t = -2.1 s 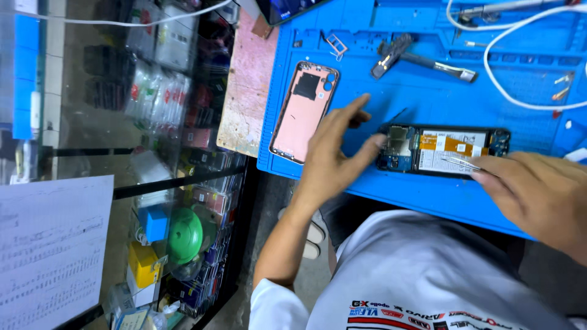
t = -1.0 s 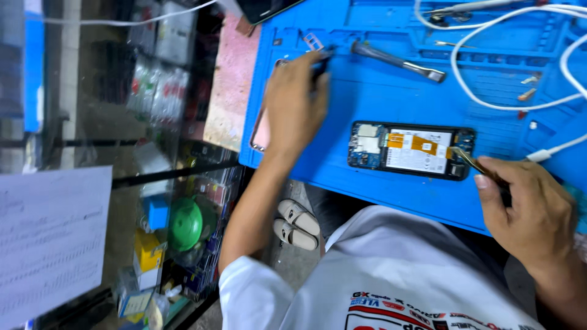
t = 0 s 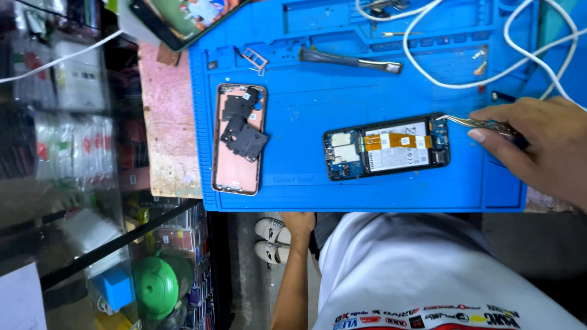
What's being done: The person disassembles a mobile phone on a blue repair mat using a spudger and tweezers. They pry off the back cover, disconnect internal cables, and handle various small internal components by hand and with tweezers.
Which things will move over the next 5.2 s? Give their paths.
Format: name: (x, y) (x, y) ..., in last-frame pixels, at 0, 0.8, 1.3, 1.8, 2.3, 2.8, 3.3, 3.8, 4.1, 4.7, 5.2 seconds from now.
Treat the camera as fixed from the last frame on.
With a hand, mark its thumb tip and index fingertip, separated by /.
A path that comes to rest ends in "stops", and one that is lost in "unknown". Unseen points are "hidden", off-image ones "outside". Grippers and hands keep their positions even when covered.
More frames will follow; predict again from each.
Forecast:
gold curved tweezers: (482, 126) (474, 126) (475, 127) (477, 101) (492, 76) (473, 73) (478, 67) stops
left hand: (308, 195)/(297, 184) (311, 190)/(303, 182) (311, 188)/(303, 182) (310, 191)/(306, 186) (365, 241)/(354, 229) (422, 174)/(431, 127) (405, 177)/(427, 120) (356, 188)/(352, 133) (358, 186)/(354, 140) (377, 192)/(355, 156) (380, 187)/(347, 158)
right hand: (478, 139)/(481, 119) (469, 140)/(472, 121) (466, 141)/(469, 125) (473, 111)/(473, 94) (487, 87)/(489, 68) (510, 106)/(504, 82) (495, 135)/(492, 116) (477, 151)/(475, 113) (447, 166)/(436, 124) (400, 158)/(396, 144) (361, 148)/(359, 135)

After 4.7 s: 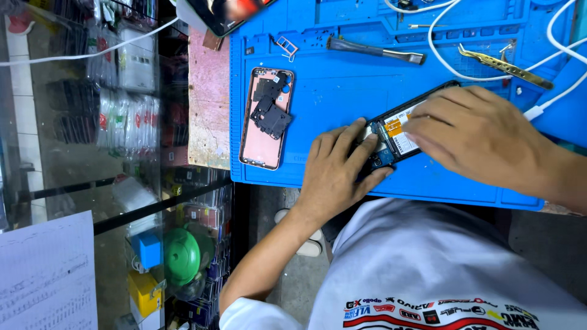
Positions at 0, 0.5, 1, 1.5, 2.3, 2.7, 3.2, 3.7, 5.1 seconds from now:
opened smartphone with exposed battery: (404, 128) (402, 123) (412, 122) (417, 109) (402, 134) (399, 137) (405, 137) (420, 135) (418, 144)
left hand: (390, 174)/(372, 137) (394, 169)/(365, 138) (391, 168)/(363, 143) (389, 164)/(355, 139) (371, 170)/(370, 129) (372, 171)/(371, 127) (373, 172)/(373, 124) (373, 175)/(380, 122) (379, 181)/(384, 133)
right hand: (417, 141)/(414, 127) (379, 130)/(380, 118) (379, 129)/(387, 114) (378, 133)/(384, 111) (400, 138)/(387, 119) (398, 137)/(391, 122) (403, 136)/(398, 107) (461, 158)/(449, 135) (419, 150)/(408, 127)

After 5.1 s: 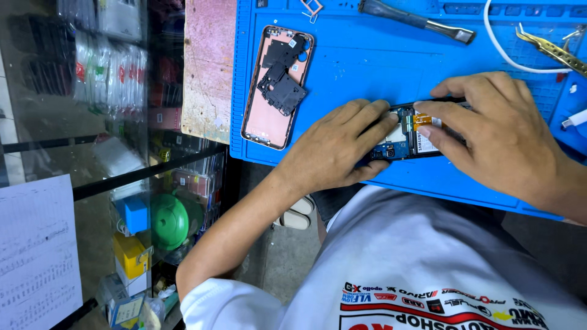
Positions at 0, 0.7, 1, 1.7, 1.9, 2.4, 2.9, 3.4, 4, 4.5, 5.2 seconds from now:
opened smartphone with exposed battery: (428, 129) (422, 128) (422, 125) (416, 122) (419, 120) (417, 117) (416, 112) (420, 114) (421, 116) (420, 115) (430, 119)
left hand: (382, 166)/(394, 114) (383, 162)/(394, 110) (382, 160)/(394, 109) (379, 158)/(392, 105) (376, 156)/(389, 103) (377, 154)/(387, 102) (379, 148)/(389, 94) (384, 127)/(393, 97) (383, 135)/(390, 91) (389, 151)/(393, 102) (383, 153)/(394, 96)
right hand: (430, 135)/(422, 110) (417, 125)/(413, 106) (418, 121)/(416, 104) (419, 127)/(418, 95) (429, 137)/(425, 108) (425, 137)/(410, 108) (413, 146)/(402, 114) (411, 145)/(400, 116) (412, 143)/(406, 105) (413, 143)/(411, 100) (495, 144)/(485, 119)

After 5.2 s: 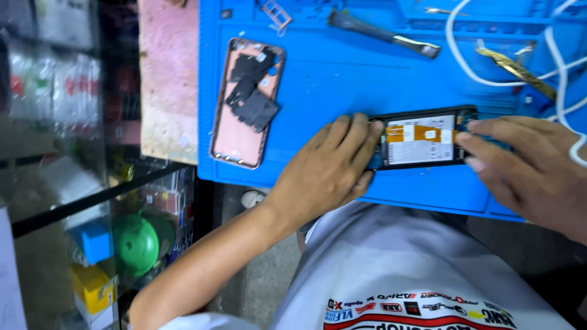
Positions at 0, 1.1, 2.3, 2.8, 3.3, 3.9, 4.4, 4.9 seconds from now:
opened smartphone with exposed battery: (413, 139) (413, 132) (407, 130) (393, 114) (400, 95) (401, 94) (401, 92) (406, 95)
white USB charging cable: (449, 32) (459, 8) outside outside (453, 30) (441, 30) (438, 29) (448, 31)
left hand: (369, 175)/(377, 119) (363, 170)/(370, 118) (353, 160)/(359, 108) (361, 140)/(367, 108) (357, 95)/(357, 70) (361, 102)/(357, 74) (360, 102)/(356, 77) (364, 100)/(360, 74)
right hand: (475, 162)/(466, 139) (502, 145)/(492, 123) (468, 155)/(469, 97) (445, 114)/(433, 95) (431, 90)/(429, 71) (438, 83)/(441, 66) (433, 82)/(442, 60) (438, 86)/(442, 66)

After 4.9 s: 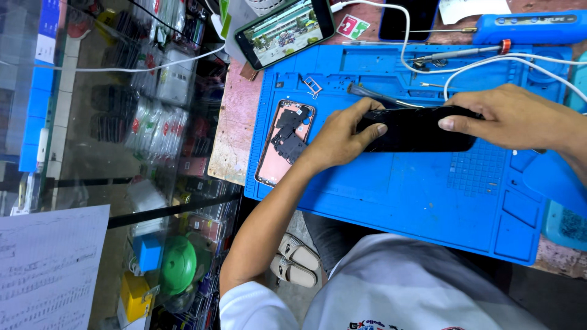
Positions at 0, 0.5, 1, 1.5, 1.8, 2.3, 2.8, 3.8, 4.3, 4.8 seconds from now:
opened smartphone with exposed battery: (417, 130) (416, 130) (413, 131) (406, 128) (405, 128) (408, 126) (406, 125) (405, 155) (414, 164) (416, 163)
white USB charging cable: (447, 86) (444, 87) (444, 87) (452, 70) (451, 70) (460, 64) (457, 63) (427, 75) (437, 80) (431, 78)
left hand: (383, 130)/(380, 112) (383, 129)/(379, 114) (380, 129)/(378, 114) (378, 123)/(375, 112) (377, 124)/(377, 113) (380, 124)/(376, 114) (377, 121)/(375, 112) (372, 191)/(372, 143) (379, 194)/(370, 146) (381, 194)/(370, 145)
right hand: (443, 124)/(448, 113) (439, 128)/(447, 121) (437, 130)/(441, 120) (436, 120)/(437, 111) (433, 122)/(435, 112) (438, 120)/(441, 111) (438, 119)/(439, 109) (481, 159)/(478, 146) (478, 170)/(477, 157) (474, 155)/(470, 147)

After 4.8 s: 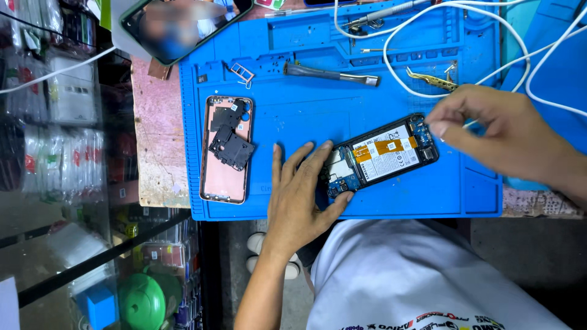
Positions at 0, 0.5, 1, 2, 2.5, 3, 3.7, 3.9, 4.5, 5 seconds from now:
opened smartphone with exposed battery: (382, 155) (379, 153) (381, 152) (380, 135) (380, 133) (383, 140) (383, 137) (383, 136) (378, 139) (381, 142)
left hand: (349, 196)/(327, 143) (350, 195)/(327, 142) (350, 197)/(327, 143) (386, 197)/(319, 163) (380, 196)/(319, 165) (380, 197)/(320, 166) stops
right hand: (440, 132)/(434, 122) (447, 99)/(441, 109) (442, 103)/(434, 109) (354, 168)/(357, 155) (355, 167)/(361, 153) (380, 173)/(375, 158) (377, 171)/(379, 157) (377, 177)/(376, 162) (355, 164)/(361, 152) (354, 165)/(361, 154)

